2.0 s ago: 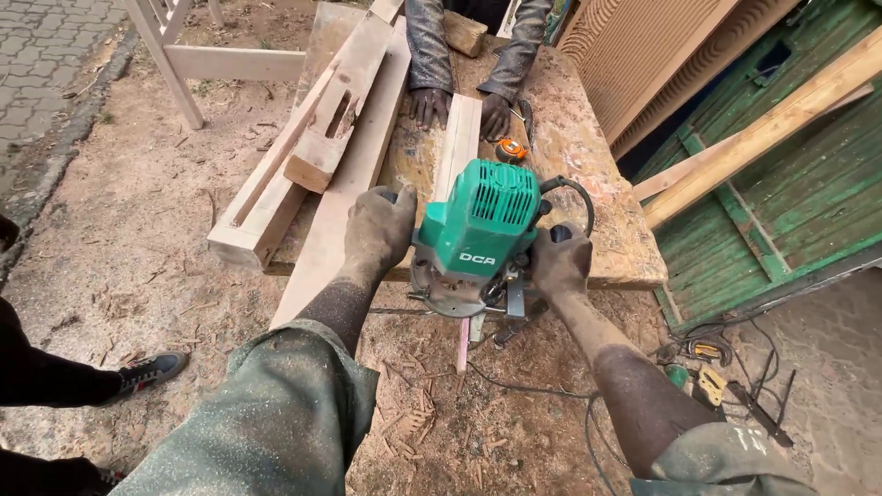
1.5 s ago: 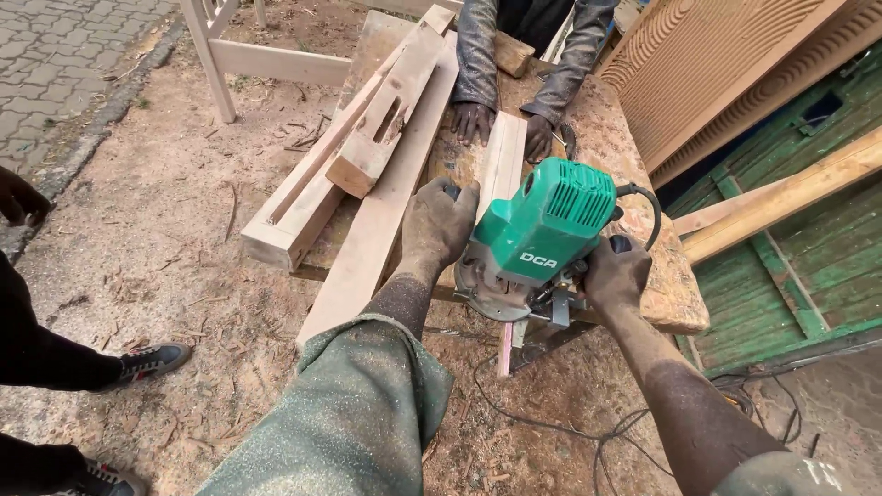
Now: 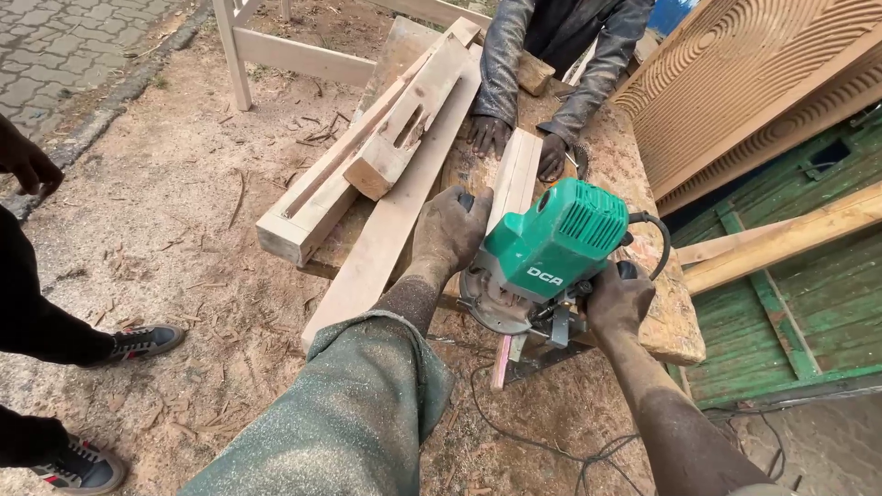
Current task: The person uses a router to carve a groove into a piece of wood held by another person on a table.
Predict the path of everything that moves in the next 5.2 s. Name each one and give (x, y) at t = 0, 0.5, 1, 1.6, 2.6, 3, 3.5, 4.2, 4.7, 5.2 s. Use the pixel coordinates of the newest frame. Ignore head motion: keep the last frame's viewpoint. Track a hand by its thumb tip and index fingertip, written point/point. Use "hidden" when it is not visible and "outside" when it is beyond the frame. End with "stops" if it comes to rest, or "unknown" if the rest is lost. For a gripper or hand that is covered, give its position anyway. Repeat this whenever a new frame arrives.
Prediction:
green DCA plunge router: (546, 256) (545, 244) (547, 236) (545, 231) (540, 269) stops
left hand: (486, 188)/(471, 215) (489, 176)/(474, 202) (493, 165)/(478, 192) (495, 162)/(479, 190) (476, 195)/(468, 221) (478, 202)/(472, 226) stops
right hand: (601, 267)/(602, 279) (591, 253)/(592, 267) (598, 250)/(597, 259) (600, 245)/(598, 254) (595, 273)/(584, 281) (615, 288)/(610, 289) (612, 277)/(616, 296) (571, 289)/(595, 319) (578, 300)/(597, 313) (575, 297)/(596, 318)

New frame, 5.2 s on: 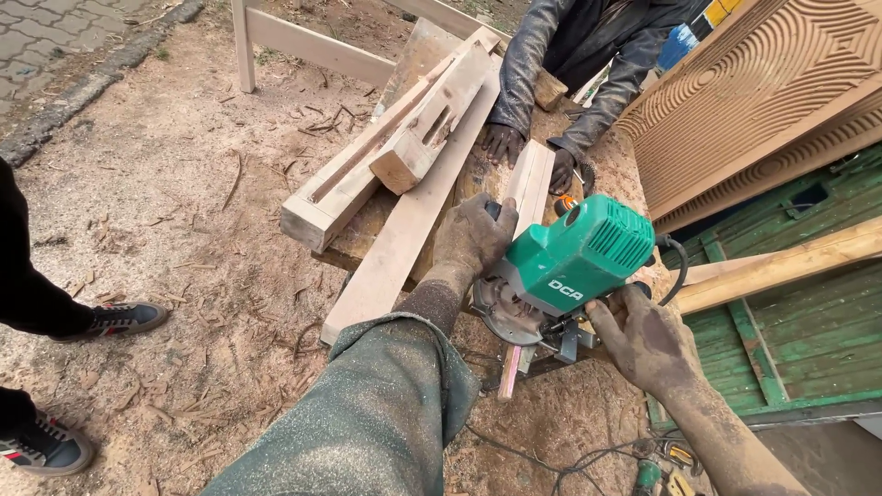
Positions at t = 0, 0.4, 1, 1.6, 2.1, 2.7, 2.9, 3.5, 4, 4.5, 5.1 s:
green DCA plunge router: (565, 270) (561, 270) (561, 269) (563, 280) (566, 269) (564, 277) (561, 270) (565, 273) (567, 269) (562, 288) (559, 267)
right hand: (593, 297)/(609, 319) (594, 300)/(604, 317) (626, 275)/(616, 303) (628, 272)/(611, 279) (636, 270)/(616, 278) (640, 298)/(636, 317) (618, 295)/(630, 320) (598, 298)/(601, 302) (642, 286)/(634, 316) (633, 300)/(618, 305) (612, 278)/(599, 282)

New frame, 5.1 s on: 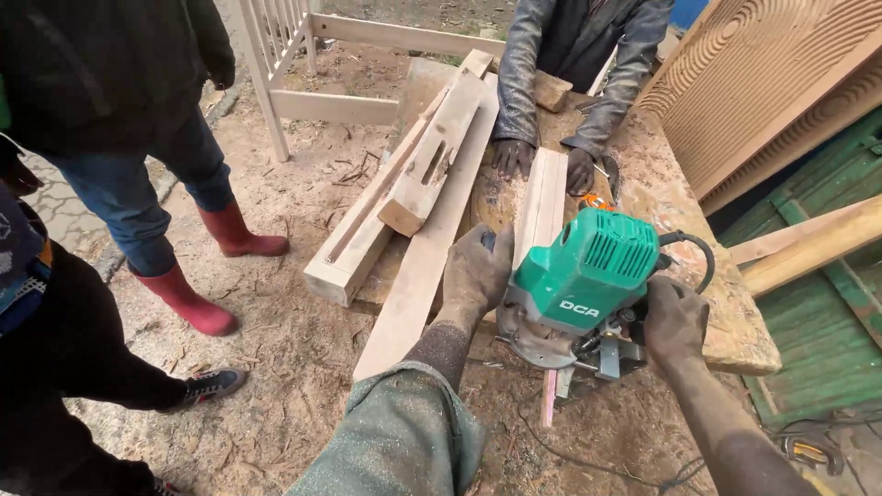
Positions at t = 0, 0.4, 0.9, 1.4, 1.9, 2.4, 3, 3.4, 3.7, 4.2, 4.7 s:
green DCA plunge router: (579, 287) (580, 286) (580, 282) (582, 279) (586, 285) (584, 265) (581, 234) (581, 216) (580, 217) (579, 256) (579, 258)
left hand: (507, 222)/(498, 253) (509, 222)/(497, 252) (511, 218)/(498, 250) (512, 216)/(503, 243) (510, 226)/(505, 250) (512, 208)/(504, 233) (516, 180)/(506, 206) (521, 163)/(510, 192) (519, 162)/(507, 192) (512, 197)/(501, 230) (511, 200)/(505, 226)
right hand: (642, 287)/(629, 293) (640, 284)/(630, 289) (649, 281)/(634, 289) (644, 277)/(628, 288) (663, 283)/(652, 296) (665, 266)/(654, 274) (645, 233)/(631, 244) (642, 215)/(631, 226) (639, 216)/(628, 227) (638, 249)/(628, 264) (610, 272)/(634, 291)

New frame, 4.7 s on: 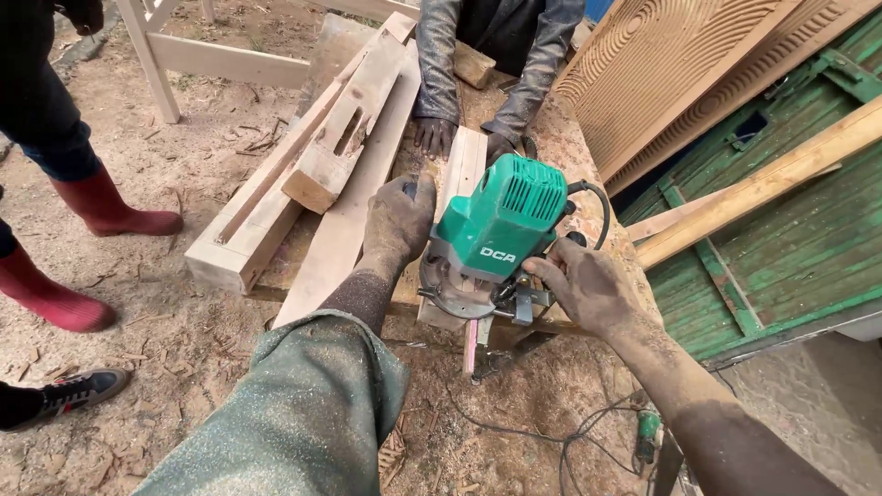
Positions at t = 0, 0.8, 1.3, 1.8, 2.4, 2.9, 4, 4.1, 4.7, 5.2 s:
green DCA plunge router: (496, 237) (493, 238) (497, 242) (498, 273) (489, 286) (493, 284) (486, 271) (489, 281) (491, 252) (492, 200)
left hand: (428, 174)/(422, 202) (425, 175)/(419, 201) (427, 177)/(422, 207) (423, 207)/(416, 240) (413, 224)/(403, 256) (418, 226)/(424, 253) (415, 210)/(425, 242) (417, 222)/(426, 254) (424, 193)/(435, 223) (432, 142)/(438, 171)
right hand: (525, 251)/(547, 269) (550, 248)/(554, 277) (553, 223)/(529, 252) (564, 257)/(541, 285) (565, 266)/(551, 288) (555, 277)/(543, 283) (557, 262)/(546, 282) (560, 270)/(544, 292) (563, 238)/(551, 257) (558, 191)/(546, 210)

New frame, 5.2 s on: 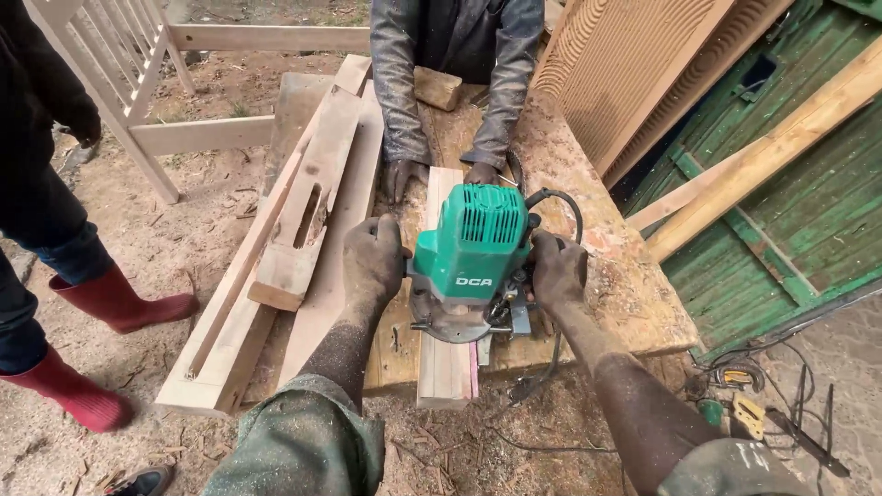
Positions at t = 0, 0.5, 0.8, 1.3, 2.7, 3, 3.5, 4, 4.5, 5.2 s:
green DCA plunge router: (470, 262) (465, 225) (462, 200) (465, 160) (472, 147) (472, 200) (478, 358) (474, 362) (470, 276) (465, 192)
left hand: (389, 220)/(403, 247) (389, 182)/(405, 208) (397, 157)/(408, 180) (403, 117)/(409, 142) (402, 107)/(412, 126) (397, 160)/(408, 177) (376, 307)/(394, 338) (373, 312)/(393, 343) (381, 226)/(402, 253) (400, 146)/(410, 170)
right hand: (541, 233)/(533, 255) (532, 189)/(523, 212) (525, 181)/(519, 201) (521, 139)/(515, 158) (533, 124)/(524, 143) (536, 175)/(526, 198) (559, 317)/(551, 338) (565, 324)/(552, 337) (550, 247)/(540, 268) (526, 162)/(517, 184)

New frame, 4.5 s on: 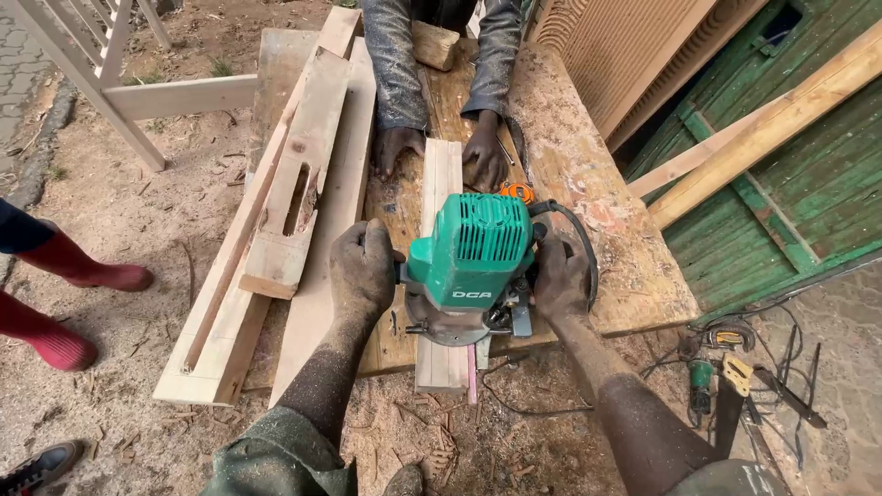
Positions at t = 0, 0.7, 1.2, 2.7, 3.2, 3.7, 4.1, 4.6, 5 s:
green DCA plunge router: (469, 270) (463, 174) (466, 266) (476, 286) (477, 288) (477, 276) (479, 307) (481, 368) (470, 363)
left hand: (372, 223)/(396, 250) (391, 126)/(403, 152) (380, 221)/(399, 247) (378, 235)/(393, 244) (376, 239)/(394, 255) (378, 228)/(395, 254) (373, 254)/(396, 279) (371, 328)/(393, 353) (365, 318)/(387, 347)
right hand: (553, 235)/(541, 255) (529, 140)/(519, 163) (546, 206)/(545, 236) (525, 293)/(545, 327) (562, 267)/(559, 302) (560, 228)/(542, 256) (537, 271)/(533, 303) (573, 319)/(561, 341) (563, 317)/(549, 336)

